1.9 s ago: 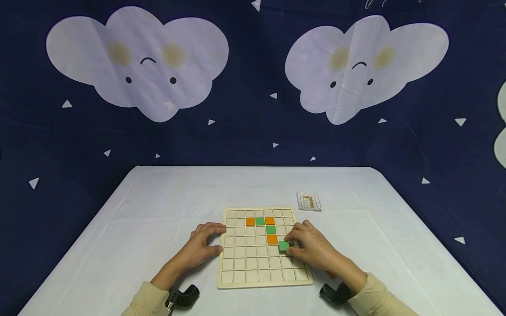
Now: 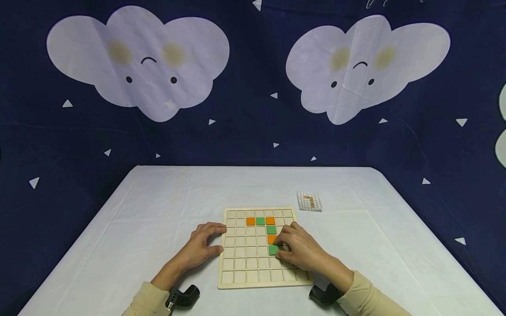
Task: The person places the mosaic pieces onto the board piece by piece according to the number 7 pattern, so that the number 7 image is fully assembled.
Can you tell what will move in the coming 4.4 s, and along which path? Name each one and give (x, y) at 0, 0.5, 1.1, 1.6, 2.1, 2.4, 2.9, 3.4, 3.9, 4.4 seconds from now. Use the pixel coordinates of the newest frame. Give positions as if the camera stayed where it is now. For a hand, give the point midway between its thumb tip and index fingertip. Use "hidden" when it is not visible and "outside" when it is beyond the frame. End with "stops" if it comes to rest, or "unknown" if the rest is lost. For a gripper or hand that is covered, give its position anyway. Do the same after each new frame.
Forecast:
right hand: (276, 252) (277, 250) (288, 244) (298, 245) (307, 247) (313, 250) (320, 257) (325, 263) (329, 268) (334, 267)

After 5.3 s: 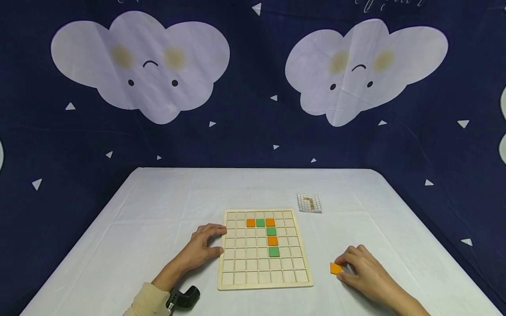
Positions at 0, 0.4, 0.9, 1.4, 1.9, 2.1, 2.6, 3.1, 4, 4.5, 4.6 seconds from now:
orange square mosaic tile: (336, 269) (333, 266) (324, 262) (314, 261) (304, 261) (299, 262) (289, 263) (283, 263) (276, 262) stops
right hand: (338, 272) (335, 269) (327, 265) (316, 263) (306, 263) (301, 264) (291, 266) (284, 266) (277, 264) stops

